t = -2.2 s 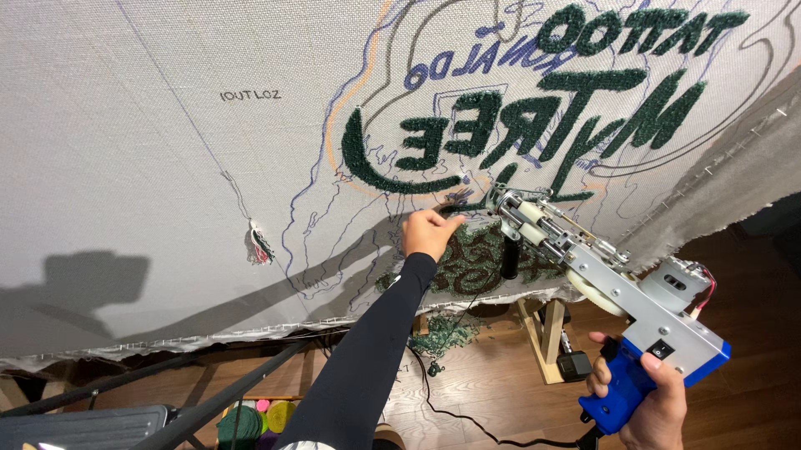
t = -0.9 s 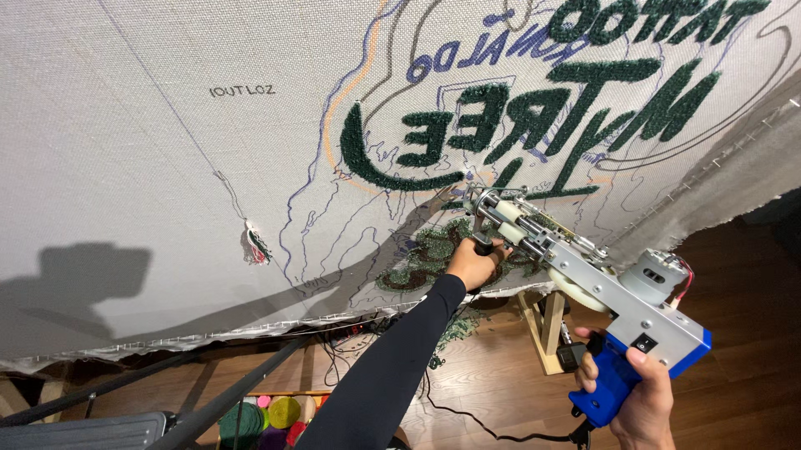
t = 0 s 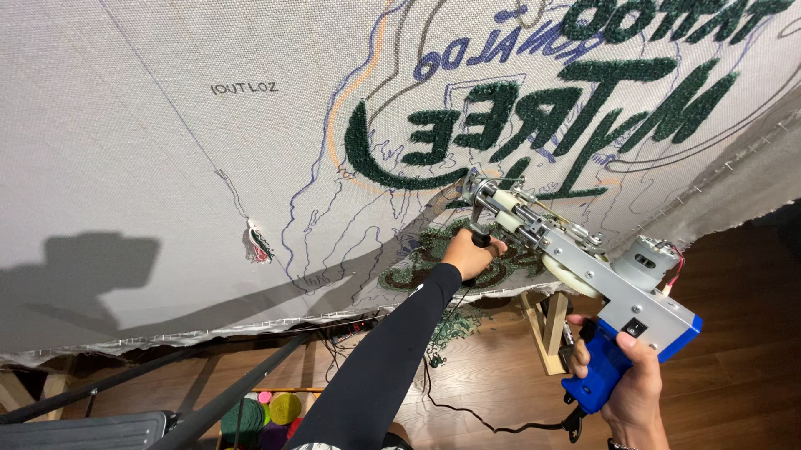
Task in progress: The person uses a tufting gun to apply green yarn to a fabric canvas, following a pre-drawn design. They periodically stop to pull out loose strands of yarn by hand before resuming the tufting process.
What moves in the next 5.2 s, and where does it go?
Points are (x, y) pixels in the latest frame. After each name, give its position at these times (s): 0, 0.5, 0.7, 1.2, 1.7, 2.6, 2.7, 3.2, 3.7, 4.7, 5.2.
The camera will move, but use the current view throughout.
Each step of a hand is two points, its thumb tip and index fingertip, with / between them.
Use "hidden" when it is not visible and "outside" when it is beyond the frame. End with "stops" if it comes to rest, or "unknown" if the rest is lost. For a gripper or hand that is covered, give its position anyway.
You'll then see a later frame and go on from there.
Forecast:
blue and silver tufting gun: (591, 269) (577, 259) (567, 257) (550, 260) (556, 258) (630, 285) (621, 285) (601, 280) (593, 271) (557, 253) (567, 251)
left hand: (501, 249)/(503, 249) (493, 231)/(492, 236) (489, 219)/(489, 222) (483, 212)/(481, 211) (487, 214)/(487, 208) (529, 243)/(530, 244) (524, 245)/(525, 244) (511, 250)/(509, 250) (503, 242)/(501, 237) (489, 216)/(490, 211) (493, 208)/(493, 210)
right hand: (625, 336)/(574, 320) (594, 314)/(576, 291) (575, 308)/(565, 291) (554, 309)/(545, 305) (567, 309)/(553, 297) (678, 367)/(610, 338) (665, 363)/(603, 338) (639, 346)/(587, 329) (626, 336)/(580, 319) (573, 307)/(558, 299) (581, 305)/(559, 295)

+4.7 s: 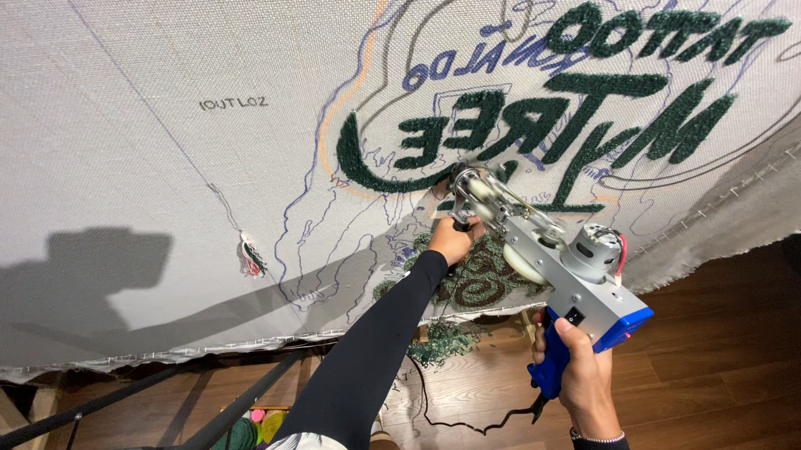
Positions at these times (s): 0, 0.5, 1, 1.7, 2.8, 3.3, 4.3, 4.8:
blue and silver tufting gun: (551, 266) (560, 265) (607, 290) (634, 299) (602, 297) (597, 288) (661, 341) (655, 354)
left hand: (485, 228)/(486, 224) (488, 220)/(489, 223) (509, 255)/(512, 247) (536, 254)/(532, 256) (509, 260)/(509, 266) (504, 256)/(504, 262) (461, 173)/(437, 194) (458, 179)/(441, 199)
right hand: (563, 321)/(550, 312) (571, 319)/(551, 309) (647, 367)/(590, 344) (691, 395)/(615, 355) (644, 371)/(593, 347) (636, 358)/(580, 339) (718, 444)/(647, 395) outside/(639, 408)

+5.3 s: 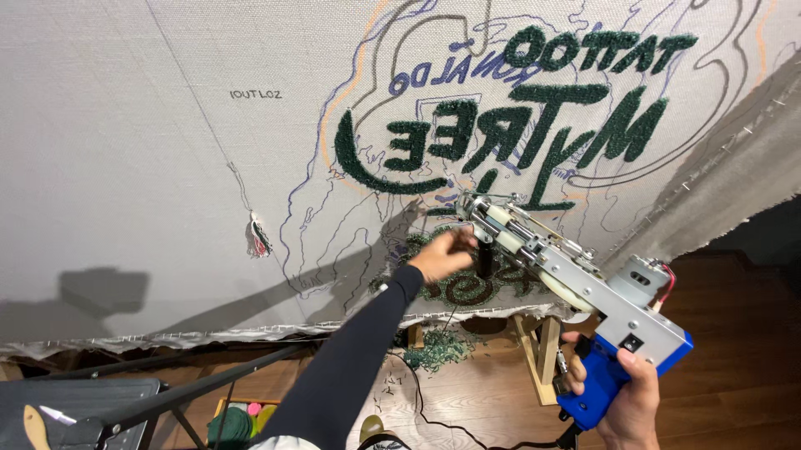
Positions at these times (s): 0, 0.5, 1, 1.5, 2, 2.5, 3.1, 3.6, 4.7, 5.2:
blue and silver tufting gun: (583, 284) (567, 257) (556, 252) (559, 252) (550, 243) (532, 228) (512, 228) (506, 231) (555, 251) (582, 258)
left hand: (469, 254)/(471, 233) (491, 240)/(490, 238) (484, 236)/(486, 239) (487, 237)/(488, 238) (485, 227)/(482, 233) (472, 215)/(474, 221) (465, 211)/(467, 210) (445, 205)/(458, 199) (485, 224)/(490, 228) (495, 226)/(500, 229)
right hand: (628, 353)/(571, 336) (595, 311)/(550, 304) (578, 298)/(539, 295) (580, 298)/(551, 287) (563, 286)/(551, 269) (545, 280)/(555, 268) (531, 272)/(541, 239) (519, 269)/(529, 233) (579, 314)/(586, 300) (598, 324)/(586, 296)

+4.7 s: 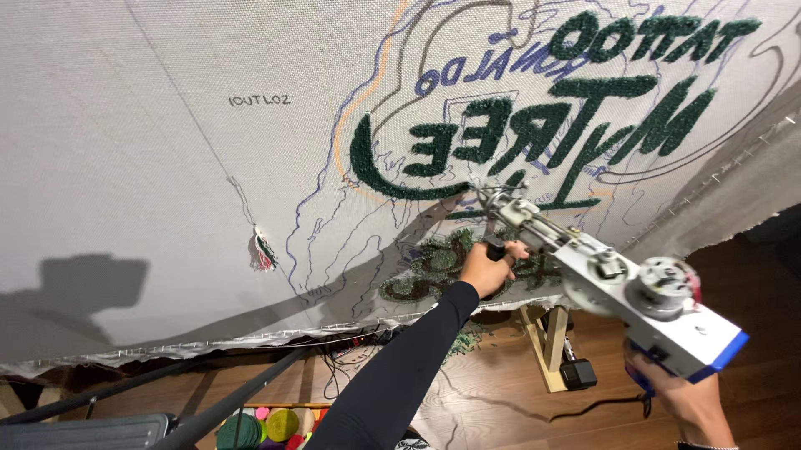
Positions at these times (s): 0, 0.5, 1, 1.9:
blue and silver tufting gun: (603, 283) (644, 301) (557, 304) (470, 312)
left hand: (521, 247)/(523, 250) (537, 256)/(541, 257) (455, 277)/(457, 277) (396, 278)/(395, 281)
right hand: (632, 358)/(638, 340) (665, 383)/(646, 343) (668, 368)/(592, 326) (471, 198)/(478, 195)

